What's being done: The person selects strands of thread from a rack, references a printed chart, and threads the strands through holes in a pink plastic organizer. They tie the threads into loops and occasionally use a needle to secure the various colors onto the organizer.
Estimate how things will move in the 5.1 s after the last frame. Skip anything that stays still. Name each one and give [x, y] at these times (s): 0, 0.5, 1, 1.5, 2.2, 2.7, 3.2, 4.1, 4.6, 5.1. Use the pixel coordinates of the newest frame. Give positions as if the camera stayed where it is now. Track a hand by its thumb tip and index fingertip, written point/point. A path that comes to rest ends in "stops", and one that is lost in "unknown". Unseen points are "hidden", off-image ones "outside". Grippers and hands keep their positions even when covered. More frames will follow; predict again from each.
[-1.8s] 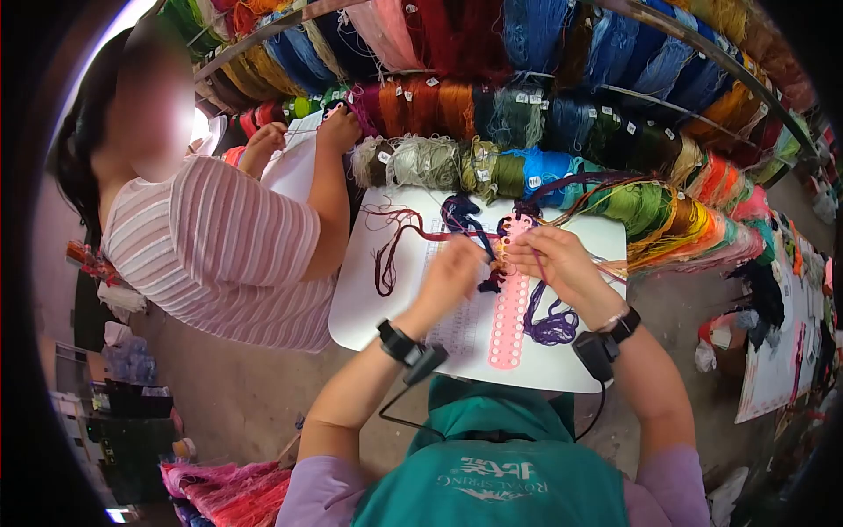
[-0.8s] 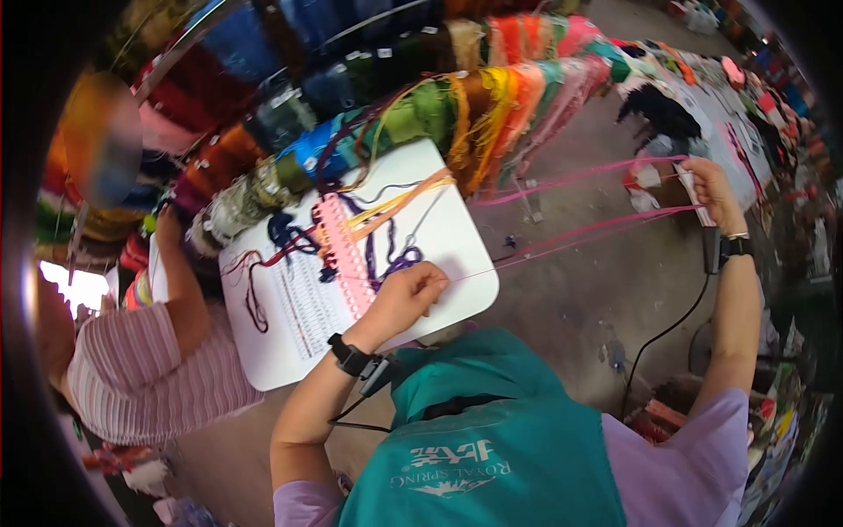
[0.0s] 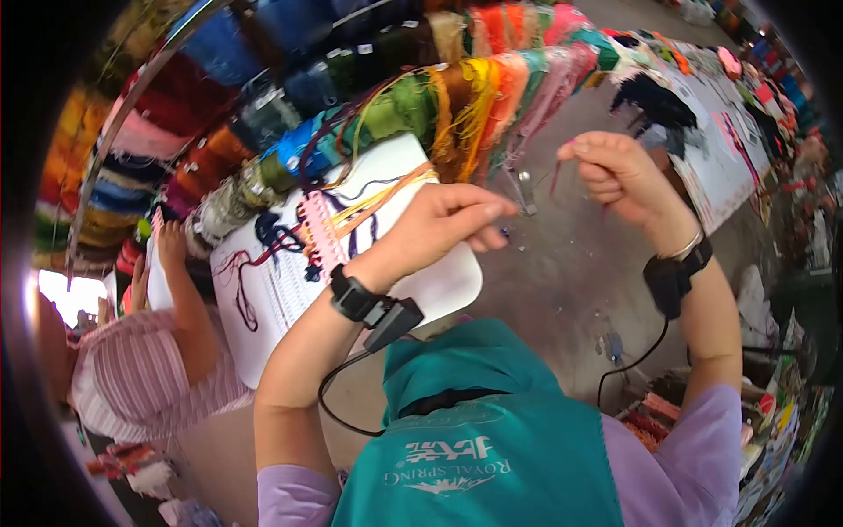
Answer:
magenta thread strand: [564, 158] [420, 233] [357, 235] [360, 244] [362, 250] [388, 233] [462, 152] [517, 125] [328, 176] [357, 242]
left hand: [491, 214]/[504, 198] [405, 245]/[430, 241] [346, 236]/[364, 221] [345, 241]/[361, 230] [346, 247]/[359, 237] [346, 245]/[358, 236] [433, 165]/[445, 173] [348, 188]/[364, 182] [332, 196]/[336, 193] [328, 273]/[340, 279]
right hand: [583, 149]/[570, 154] [427, 194]/[418, 195] [368, 235]/[366, 236] [368, 236]/[367, 239] [368, 236]/[368, 242] [392, 236]/[397, 233] [498, 131]/[499, 139] [513, 23]/[493, 23] [329, 171]/[331, 181] [320, 307]/[293, 256]

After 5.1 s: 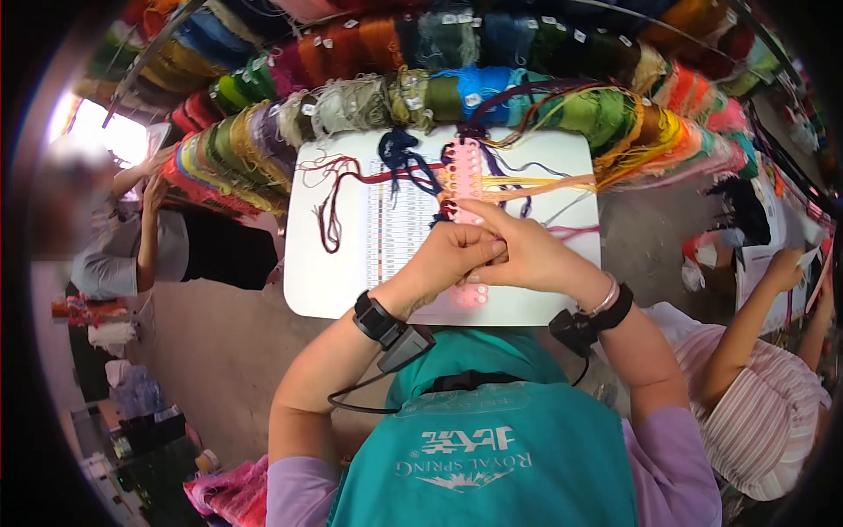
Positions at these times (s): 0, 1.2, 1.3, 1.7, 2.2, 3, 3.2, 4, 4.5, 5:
magenta thread strand: [553, 233] [539, 245] [539, 245] [540, 245] [534, 251] [539, 251] [437, 230] [384, 229] [351, 191] [353, 182]
left hand: [500, 246]/[503, 256] [449, 245]/[455, 237] [452, 242]/[458, 234] [455, 232]/[458, 239] [420, 228]/[426, 239] [455, 236]/[458, 239] [391, 220]/[386, 233] [399, 247]/[390, 240] [320, 184]/[315, 173] [367, 245]/[370, 224]
right hand: [480, 280]/[465, 207] [465, 230]/[470, 230] [465, 231]/[471, 231] [463, 234]/[467, 230] [452, 236]/[463, 231] [452, 235]/[461, 226] [446, 233]/[461, 224] [448, 258]/[459, 218] [455, 250]/[461, 216] [454, 249]/[459, 215]

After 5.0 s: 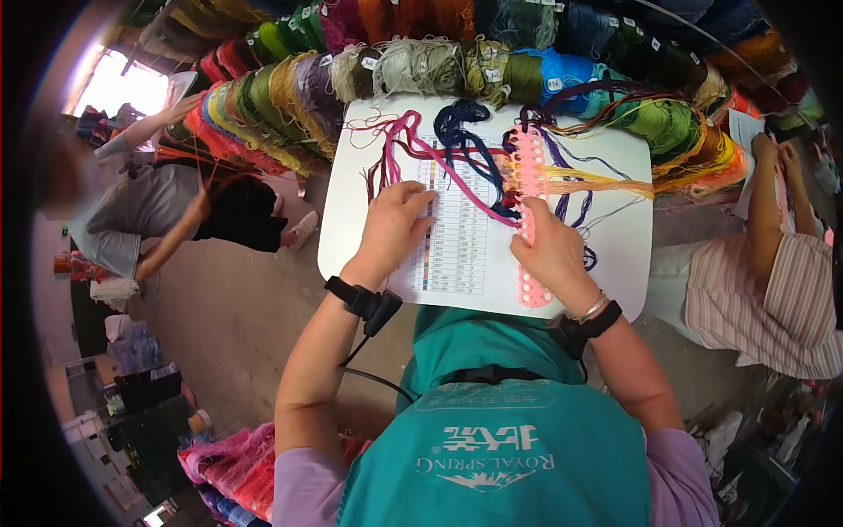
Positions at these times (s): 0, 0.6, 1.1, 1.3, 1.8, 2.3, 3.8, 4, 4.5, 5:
pink plastic thread organizer: [532, 216] [531, 215] [529, 208] [527, 208] [522, 210] [524, 216] [424, 148] stops
left hand: [426, 219]/[433, 196] [428, 222]/[434, 181] [423, 228]/[429, 198] [420, 228]/[429, 204] [416, 223]/[430, 204] [411, 219]/[426, 204] [360, 15]/[372, 8] outside outside outside
right hand: [521, 236]/[530, 201] [485, 221]/[482, 190] [512, 256]/[519, 209] [514, 253]/[519, 211] [508, 253]/[515, 213] [506, 256]/[511, 217] [430, 3]/[429, 2] [434, 1]/outside [432, 1]/[431, 2] [425, 4]/[430, 4]

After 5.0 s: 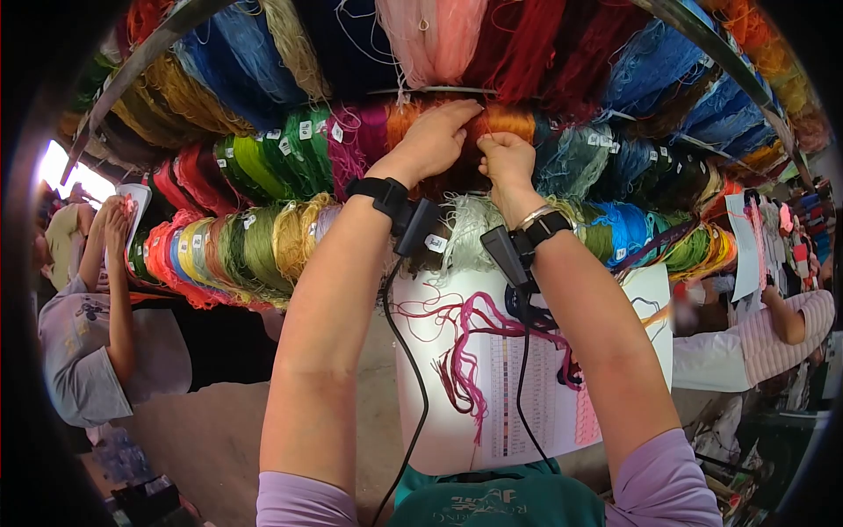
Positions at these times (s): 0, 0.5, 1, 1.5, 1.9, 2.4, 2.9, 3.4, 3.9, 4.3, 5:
pink plastic thread organizer: [586, 411] [586, 411] [586, 411] [586, 411] [586, 411] [586, 411] [586, 411] [586, 411] [586, 411] [586, 411] [626, 411]
red-orange thread strand: hidden [488, 144] [520, 173] [688, 421] [692, 420] [680, 403] [688, 426] [660, 366] [633, 397] [621, 405] [639, 392]
left hand: [461, 129]/[478, 104] [463, 134]/[484, 105] [462, 135]/[484, 111] [499, 148]/[517, 121] [693, 422]/[703, 404] [696, 428]/[682, 435] [751, 415]/[735, 414] [625, 394]/[616, 401] [611, 415]/[609, 408] [590, 417]/[585, 406] [590, 410]/[588, 399]
right hand: [477, 138]/[481, 138] [489, 139]/[491, 141] [542, 210]/[538, 213] [720, 442]/[719, 442] [702, 426]/[698, 424] [690, 401]/[687, 398] [695, 427]/[689, 439] [707, 354]/[706, 365] [653, 398]/[663, 364] [596, 429]/[595, 403] [601, 399]/[604, 398]

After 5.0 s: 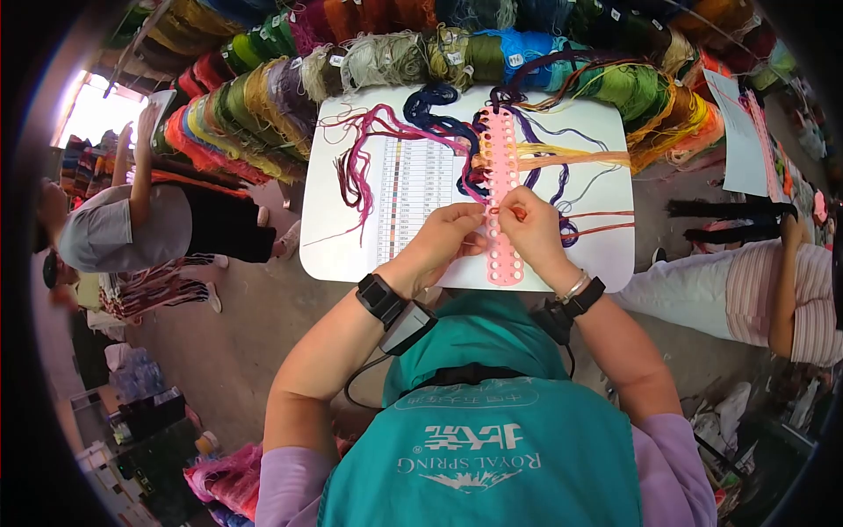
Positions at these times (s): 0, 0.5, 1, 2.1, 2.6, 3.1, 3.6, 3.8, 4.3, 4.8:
pink plastic thread organizer: [502, 195] [504, 195] [500, 194] [499, 193] [496, 191] [495, 190] [472, 194] stops
red-orange thread strand: [566, 224] [570, 222] [563, 223] [394, 194] [381, 141] [382, 145] [381, 144] [376, 132] [384, 142] [384, 142]
left hand: [480, 216]/[488, 212] [488, 211]/[493, 214] [462, 204]/[465, 212] [302, 170]/[296, 187] [319, 130]/[329, 125] [385, 209]/[398, 195] [385, 210]/[400, 197] [381, 210]/[398, 196] [296, 88]/[312, 81] [334, 0]/outside
right hand: [501, 210]/[507, 212] [501, 212]/[505, 212] [485, 214]/[497, 207] [484, 225]/[498, 196] [483, 231]/[494, 194] [481, 226]/[492, 194] [457, 200]/[450, 175] [458, 195]/[455, 171] [412, 48]/[414, 53] [366, 8]/[365, 9]

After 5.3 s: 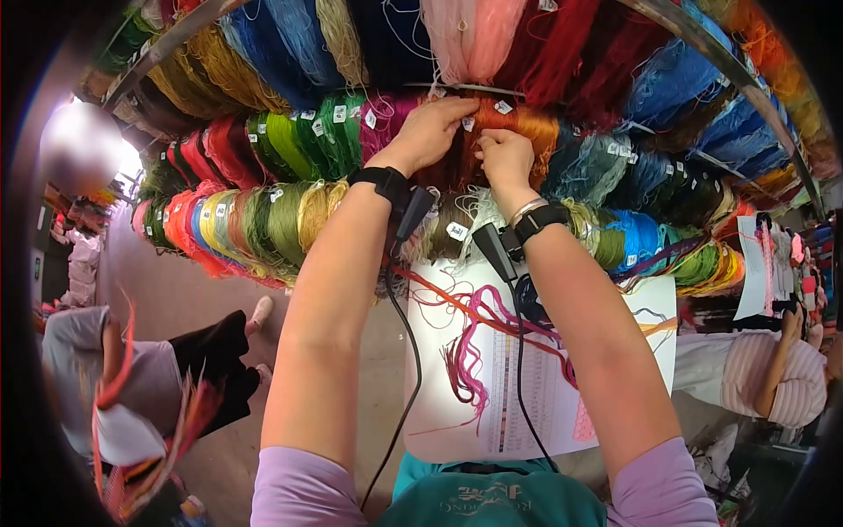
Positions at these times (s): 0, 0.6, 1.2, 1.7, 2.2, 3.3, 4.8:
orange thread strand: hidden hidden hidden hidden [486, 143] [486, 141] [673, 328]
left hand: [454, 119]/[475, 102] [456, 122]/[474, 103] [457, 123]/[473, 103] [457, 122]/[472, 103] [459, 124]/[474, 104] [465, 133]/[484, 106] [474, 139]/[489, 107]
right hand: [481, 135]/[480, 136] [488, 137]/[488, 136] [473, 138]/[479, 135] [479, 137]/[483, 136] [486, 141]/[493, 141] [498, 136]/[491, 135] [772, 412]/[771, 409]

